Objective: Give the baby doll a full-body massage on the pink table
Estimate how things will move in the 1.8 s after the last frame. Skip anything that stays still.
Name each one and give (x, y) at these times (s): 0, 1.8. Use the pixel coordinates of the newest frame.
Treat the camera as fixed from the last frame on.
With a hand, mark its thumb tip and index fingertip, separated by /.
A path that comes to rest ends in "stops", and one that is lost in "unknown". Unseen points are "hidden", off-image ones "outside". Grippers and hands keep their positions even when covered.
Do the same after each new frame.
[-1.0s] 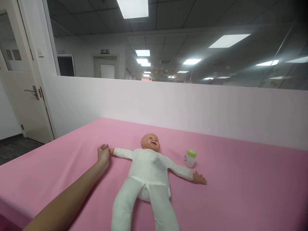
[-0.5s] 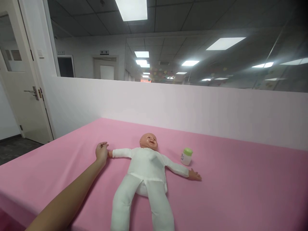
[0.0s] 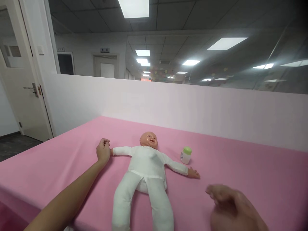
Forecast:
left hand: (107, 145)/(110, 143) (143, 152)/(139, 136)

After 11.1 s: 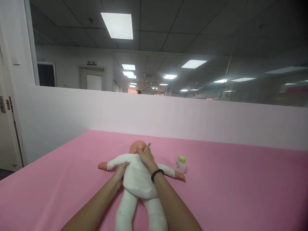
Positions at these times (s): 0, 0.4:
right hand: (138, 146)/(152, 144) (145, 170)/(142, 159)

